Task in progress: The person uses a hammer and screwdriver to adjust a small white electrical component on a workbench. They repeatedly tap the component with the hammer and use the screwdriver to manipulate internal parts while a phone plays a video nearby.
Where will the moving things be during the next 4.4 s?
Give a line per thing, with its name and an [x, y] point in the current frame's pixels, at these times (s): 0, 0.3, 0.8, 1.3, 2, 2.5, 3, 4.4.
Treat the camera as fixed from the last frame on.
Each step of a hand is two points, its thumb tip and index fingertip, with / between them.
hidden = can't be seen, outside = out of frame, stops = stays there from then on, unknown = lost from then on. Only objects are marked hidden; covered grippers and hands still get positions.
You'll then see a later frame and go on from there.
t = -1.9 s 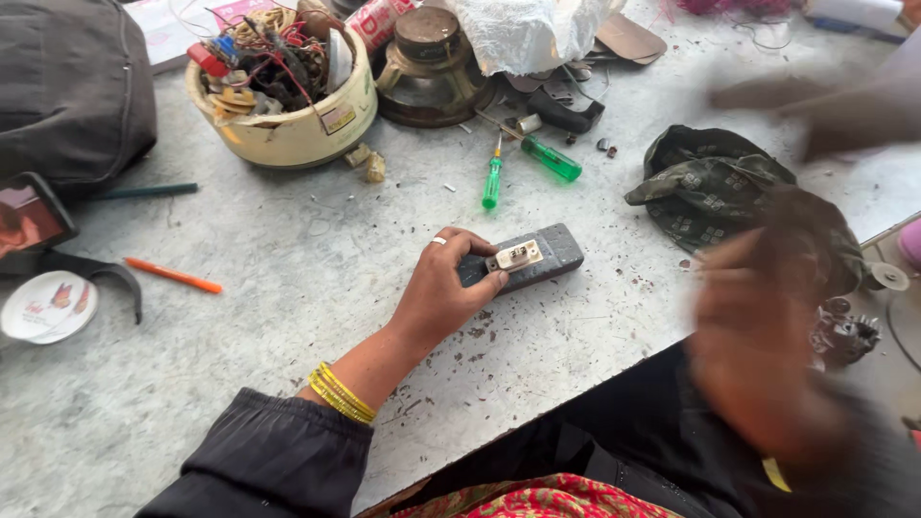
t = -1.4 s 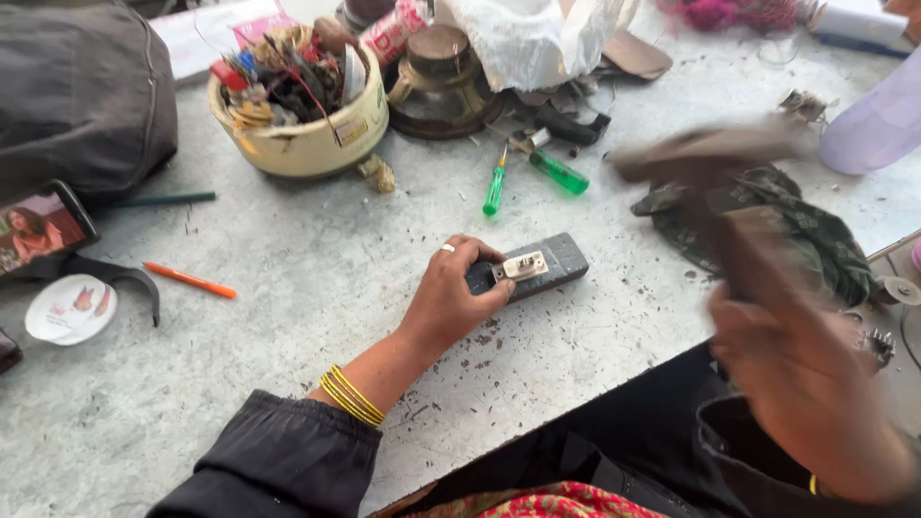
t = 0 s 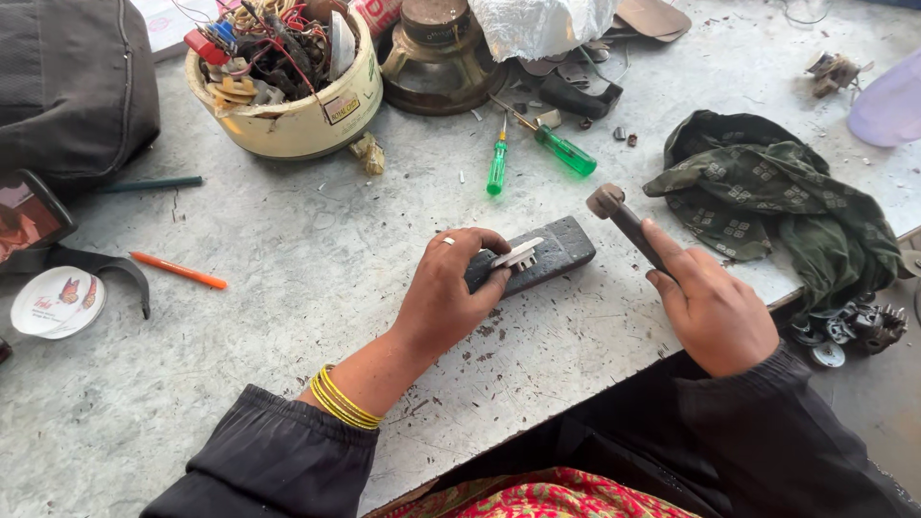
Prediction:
claw hammer: [643, 242] [639, 237] [673, 266] [653, 238] [758, 278] [827, 246] hidden [734, 251]
small white electrical switch: [518, 255] [521, 254] [529, 262] [526, 260] [527, 259] [527, 263] [530, 270] [519, 273]
left hand: [505, 274]/[501, 251] [508, 276]/[504, 253] [511, 277]/[506, 260] [502, 278]/[501, 268] [505, 273]/[499, 262] [502, 276]/[501, 262] [504, 281]/[501, 271] [497, 279]/[487, 237]
right hand: [652, 282]/[651, 223] [644, 267]/[647, 218] [692, 311]/[707, 279] [678, 278]/[688, 242] [732, 356]/[747, 293] [688, 357]/[684, 322] [703, 332]/[712, 279] [665, 354]/[668, 277]

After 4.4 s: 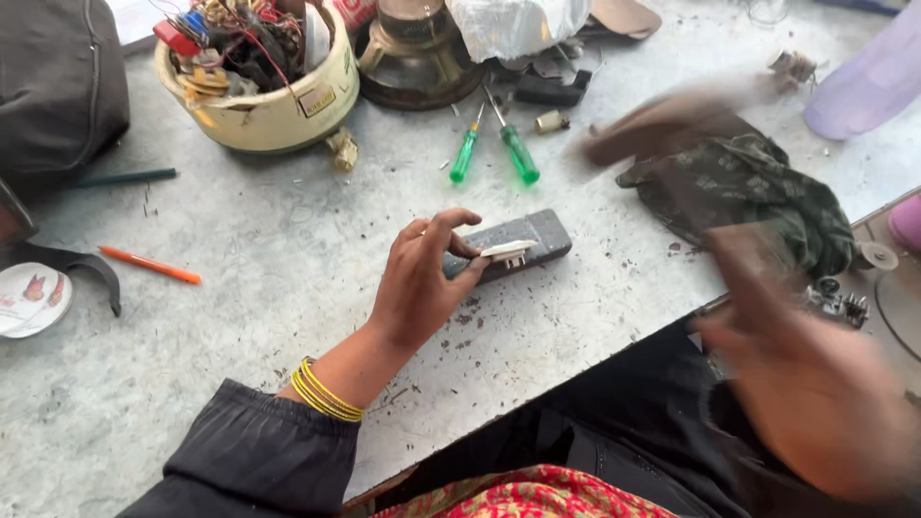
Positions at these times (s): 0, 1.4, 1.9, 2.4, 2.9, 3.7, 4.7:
claw hammer: [712, 223] [642, 247] [638, 244] [636, 236] [642, 238] [647, 234] [634, 259]
left hand: [485, 260]/[475, 218] [476, 269]/[475, 254] [490, 266]/[483, 240] [490, 264]/[491, 229] [493, 255]/[481, 235] [491, 256]/[479, 237] [479, 256]/[475, 245]
right hand: [650, 325]/[651, 252] [664, 286]/[665, 232] [661, 283]/[660, 238] [663, 280]/[661, 234] [669, 278]/[674, 242] [674, 274]/[680, 237] [649, 312]/[652, 251]

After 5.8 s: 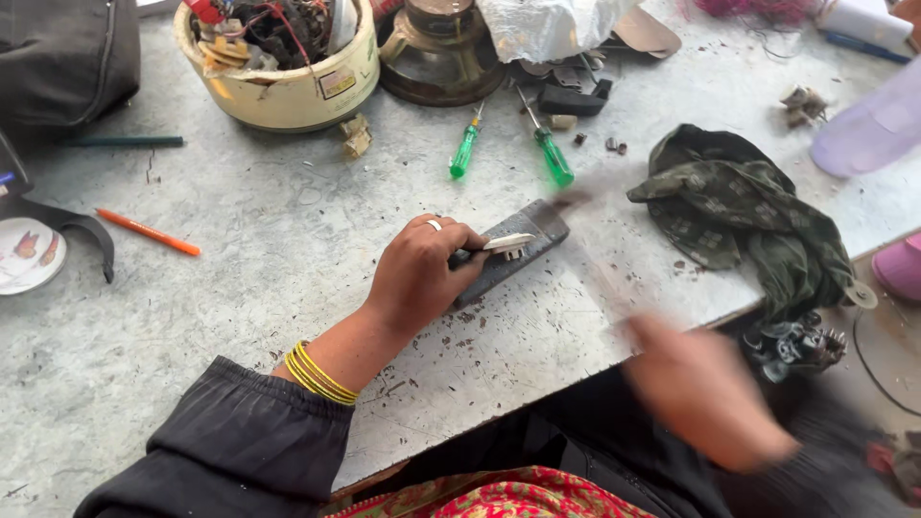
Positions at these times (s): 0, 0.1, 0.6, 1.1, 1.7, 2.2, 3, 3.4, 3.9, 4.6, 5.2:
claw hammer: [612, 281] [622, 268] [700, 217] [654, 249] [606, 281] [627, 278] [590, 207] [619, 213] stops
small white electrical switch: [508, 245] [507, 249] [508, 250] [509, 250] [513, 251] [510, 258] [513, 257] [504, 233] [447, 203] [427, 206] [404, 205]
small green screwdriver with yellow collar: [466, 144] [466, 144] [466, 144] [466, 144] [466, 144] [466, 144] [466, 144] [466, 144] [466, 144] [473, 156] [485, 148]
left hand: [479, 258]/[476, 249] [480, 263]/[476, 251] [480, 261]/[478, 253] [478, 262]/[477, 253] [482, 264]/[484, 253] [480, 267]/[479, 255] [486, 263]/[485, 249] [481, 241]/[487, 224] [434, 202]/[445, 190] [407, 186]/[430, 176] [386, 178]/[421, 174]
right hand: [651, 326]/[659, 330] [677, 312]/[682, 313] [678, 316]/[678, 305] [681, 332]/[677, 309] [621, 354]/[618, 342] [650, 341]/[644, 278] [608, 232]/[599, 190] [521, 265]/[504, 222] [474, 218]/[463, 195] [472, 173]/[475, 133] [502, 156]/[487, 134]

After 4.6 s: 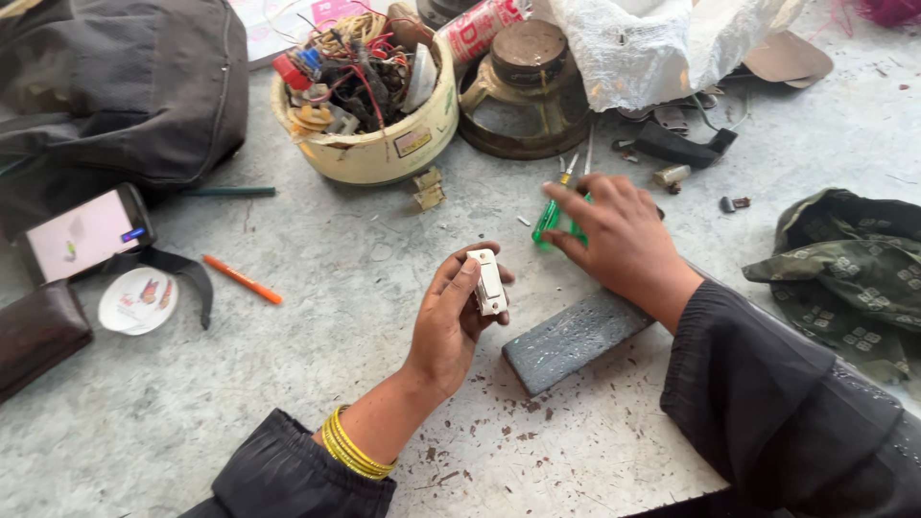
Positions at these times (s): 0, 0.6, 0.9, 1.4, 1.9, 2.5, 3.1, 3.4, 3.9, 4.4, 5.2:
small white electrical switch: [488, 282] [463, 281] [445, 272] [443, 274] [448, 272] [455, 272] [465, 286] [449, 276] [467, 276] [449, 266] [442, 280]
small green screwdriver with yellow collar: [553, 210] [564, 209] [540, 306] [518, 312] [527, 311] [527, 314] [542, 316] [555, 312] [551, 311] [554, 301] [548, 309]
left hand: [468, 262]/[496, 248] [445, 255]/[486, 245] [416, 247]/[459, 232] [418, 253]/[444, 233] [434, 256]/[449, 227] [449, 261]/[469, 242] [442, 251]/[482, 243] [425, 243]/[458, 235] [451, 260]/[476, 227] [449, 259]/[436, 230] [421, 252]/[440, 235]
right hand: [546, 238]/[555, 191] [579, 230]/[565, 204] [548, 332]/[513, 285] [538, 336]/[500, 295] [542, 328]/[505, 293] [544, 331]/[504, 293] [556, 333]/[524, 305] [564, 334]/[532, 292] [565, 332]/[529, 286] [559, 322]/[523, 275] [553, 335]/[515, 287]

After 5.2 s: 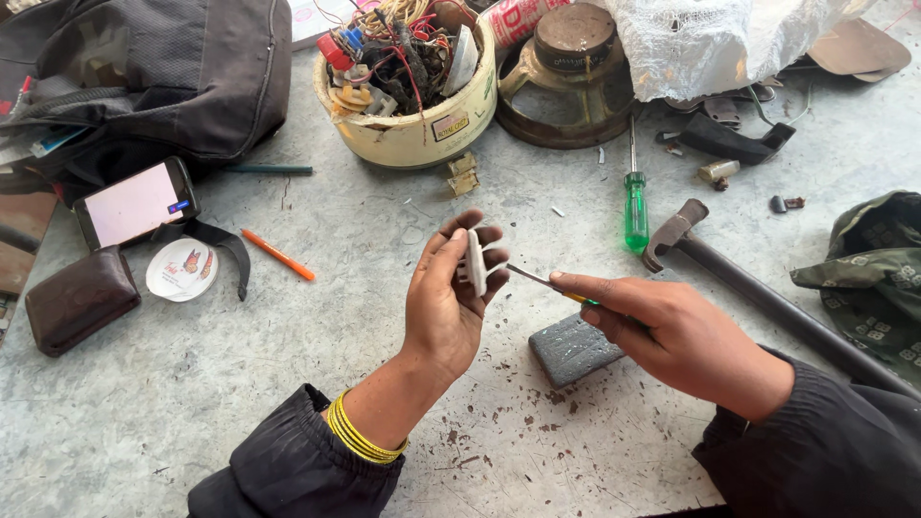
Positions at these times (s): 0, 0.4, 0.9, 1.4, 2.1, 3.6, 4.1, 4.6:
small white electrical switch: [475, 263] [471, 284] [472, 292] [481, 296] [476, 298] [585, 312] [563, 299] [551, 291]
small green screwdriver with yellow collar: [580, 298] [550, 317] [544, 323] [536, 327] [518, 333] [723, 204] [684, 287] [638, 286]
left hand: [455, 234]/[475, 218] [451, 231]/[491, 236] [454, 229]/[492, 249] [460, 243]/[497, 267] [449, 251]/[477, 281] [585, 339]/[584, 313] [568, 319]/[575, 287] [545, 296]/[563, 281]
right hand: [586, 323]/[549, 273] [574, 351]/[529, 300] [574, 357]/[525, 306] [568, 367]/[521, 316] [569, 383]/[523, 333] [758, 221]/[729, 176] [687, 297]/[680, 249] [643, 308]/[645, 256]

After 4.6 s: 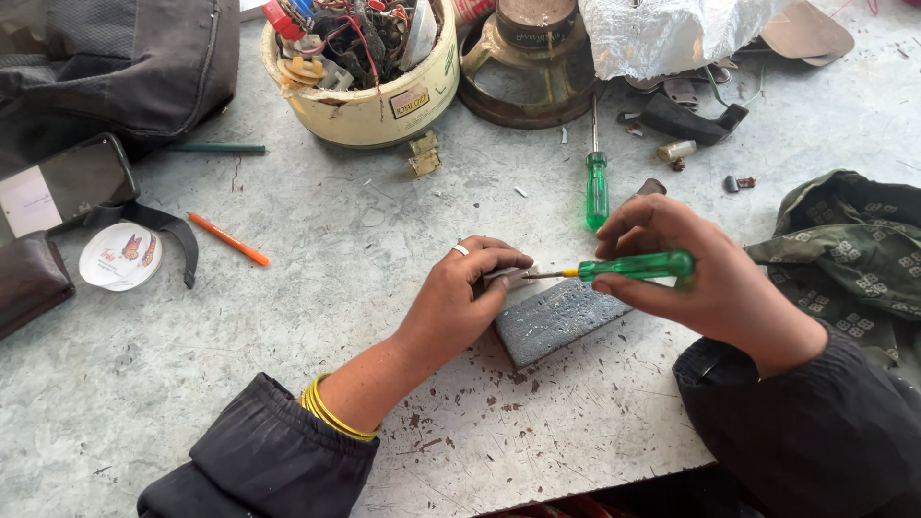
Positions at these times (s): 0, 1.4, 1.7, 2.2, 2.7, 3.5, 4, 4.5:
claw hammer: [651, 194] [651, 194] [651, 194] [651, 194] [651, 194] [651, 194] [651, 194] [696, 263]
small white electrical switch: [514, 276] [548, 301] [546, 299] [548, 300] [552, 303] [550, 305] [559, 313] hidden
small green screwdriver with yellow collar: [597, 269] [622, 263] [629, 260] [634, 262] [617, 301] [608, 323] [627, 302] [614, 286]
left hand: [507, 281]/[526, 266] [530, 284]/[539, 271] [540, 298]/[545, 281] [550, 330]/[551, 288] [554, 335]/[559, 288] [553, 332]/[553, 292] [595, 335]/[606, 295] [586, 316]/[612, 295]
right hand: [603, 291]/[604, 239] [629, 279]/[664, 182] [635, 261]/[666, 179] [639, 271]/[671, 196] [621, 317]/[653, 276] [596, 346]/[638, 351] [599, 322]/[623, 286] [687, 273]/[697, 220]

